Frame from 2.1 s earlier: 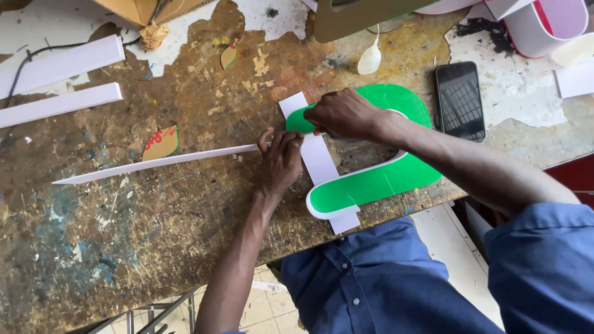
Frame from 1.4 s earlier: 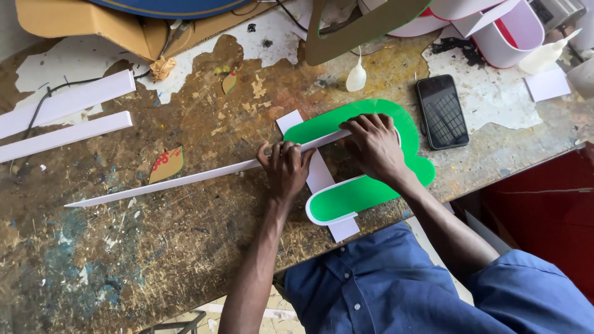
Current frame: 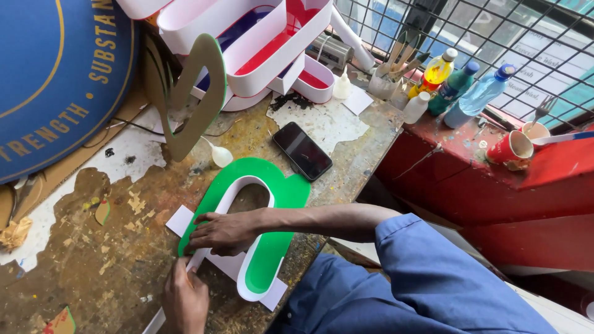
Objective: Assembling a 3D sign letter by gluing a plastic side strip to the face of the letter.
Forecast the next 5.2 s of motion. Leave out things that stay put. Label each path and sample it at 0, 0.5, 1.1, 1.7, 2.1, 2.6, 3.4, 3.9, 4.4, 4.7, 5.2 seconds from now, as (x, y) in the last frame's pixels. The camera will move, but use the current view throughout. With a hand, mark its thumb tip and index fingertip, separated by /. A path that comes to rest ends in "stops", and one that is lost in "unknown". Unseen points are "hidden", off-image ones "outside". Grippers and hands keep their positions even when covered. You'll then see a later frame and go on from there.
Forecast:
green acrylic letter face: (255, 209) (256, 205) (253, 197) (244, 203) (248, 192) (249, 196) (244, 198) (247, 202) (245, 204) (244, 203) (238, 204)
long white plastic side strip: (195, 262) (197, 264) (178, 279) (167, 280) (190, 289) (187, 280) (192, 277) (185, 282) (191, 280) stops
left hand: (191, 272)/(192, 262) (192, 295)/(190, 268) (167, 304)/(166, 284) (157, 294)/(165, 277) (183, 306)/(186, 290) (198, 278)/(182, 281) (198, 276)/(190, 274) (185, 279)/(139, 301) (190, 276)/(149, 278) (191, 278)/(156, 284) (189, 278)/(152, 282)
right hand: (214, 252)/(186, 253) (217, 235)/(201, 236) (224, 225)/(210, 236) (211, 225)/(210, 236) (221, 227)/(211, 242) (220, 245)/(215, 246) (220, 248)/(219, 248) (219, 252)/(219, 251) (224, 253)/(224, 253) (223, 254)/(223, 252) (224, 254)/(219, 257)

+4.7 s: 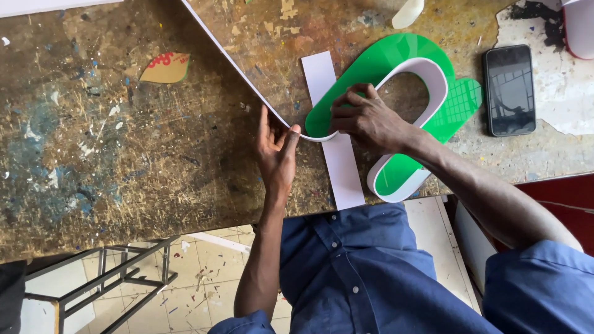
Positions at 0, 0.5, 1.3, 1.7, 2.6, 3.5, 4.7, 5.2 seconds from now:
green acrylic letter face: (399, 102) (396, 99) (392, 97) (401, 95) (392, 97) (390, 97) (368, 86) (367, 81)
long white plastic side strip: (297, 133) (299, 133) (302, 141) (314, 143) stops
left hand: (299, 128)/(263, 106) (303, 129)/(267, 103) (307, 140)/(275, 118) (321, 144)/(288, 122) (319, 142)/(298, 121) stops
right hand: (336, 131)/(337, 131) (338, 133)/(334, 132) (335, 138)/(335, 140) (347, 144)/(347, 147) (345, 146)/(340, 145) (344, 145)/(341, 144) unknown

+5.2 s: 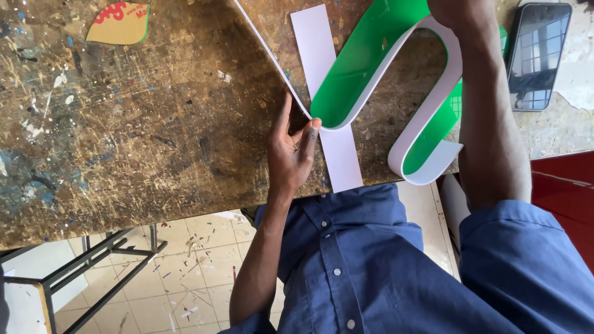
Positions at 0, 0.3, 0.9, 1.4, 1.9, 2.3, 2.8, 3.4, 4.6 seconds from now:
green acrylic letter face: (376, 46) (368, 50) (375, 35) (368, 35) (372, 40) (373, 42) (375, 40) (372, 39) (363, 54)
white glue squeeze bottle: hidden hidden (360, 46) (349, 53) (348, 63) (349, 59) (352, 54) (353, 43) (376, 1)
left hand: (318, 126)/(288, 95) (319, 127)/(288, 94) (317, 133)/(290, 104) (315, 133)/(287, 103) (317, 141)/(284, 115) (317, 142)/(285, 119) (318, 144)/(287, 120) (320, 142)/(289, 118) (318, 126)/(291, 96)

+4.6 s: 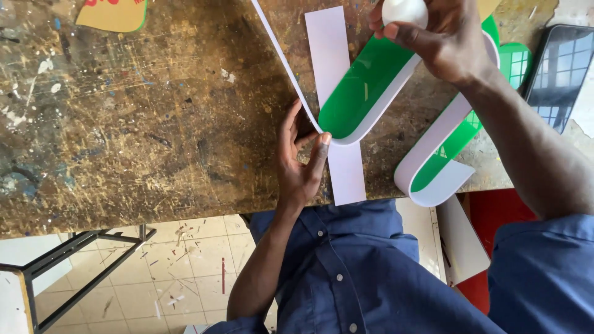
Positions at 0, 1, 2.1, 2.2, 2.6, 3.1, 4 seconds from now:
green acrylic letter face: (381, 65) (382, 77) (379, 81) (379, 82) (396, 58) (378, 56) (390, 65)
white glue squeeze bottle: (405, 12) (395, 57) (377, 35) (374, 29) (368, 68) stops
left hand: (325, 138)/(297, 103) (327, 138)/(303, 103) (326, 139)/(300, 103) (324, 139)/(300, 104) (327, 139)/(299, 103) (332, 145)/(302, 118) (332, 145)/(299, 116)
right hand: (383, 29)/outside (362, 50)/(370, 14) (362, 27)/(352, 1) (360, 27)/outside (417, 105)/(454, 49) (368, 117)/(391, 46) (350, 154)/(340, 121)

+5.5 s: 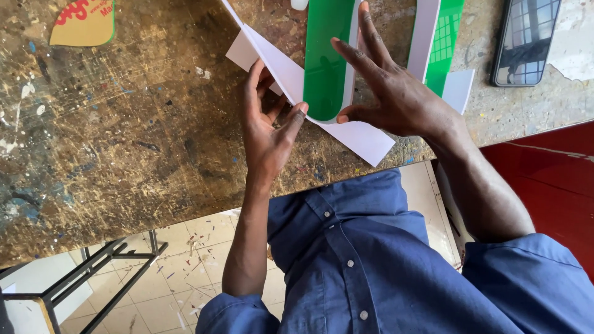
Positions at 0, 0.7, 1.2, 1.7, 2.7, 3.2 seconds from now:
green acrylic letter face: (329, 46) (320, 53) (304, 58) (298, 52) (250, 41) (253, 29)
long white plastic side strip: (306, 116) (312, 125) (323, 131) (335, 130) (315, 137) (296, 109)
left hand: (305, 106)/(260, 62) (313, 118)/(270, 73) (324, 126)/(280, 85) (335, 125)/(287, 93) (321, 137)/(257, 123) (301, 123)/(256, 101)
right hand: (339, 122)/(335, 42) (348, 127)/(344, 30) (358, 126)/(319, 41) (359, 108)/(316, 32) (336, 123)/(321, 81) (334, 89)/(320, 46)

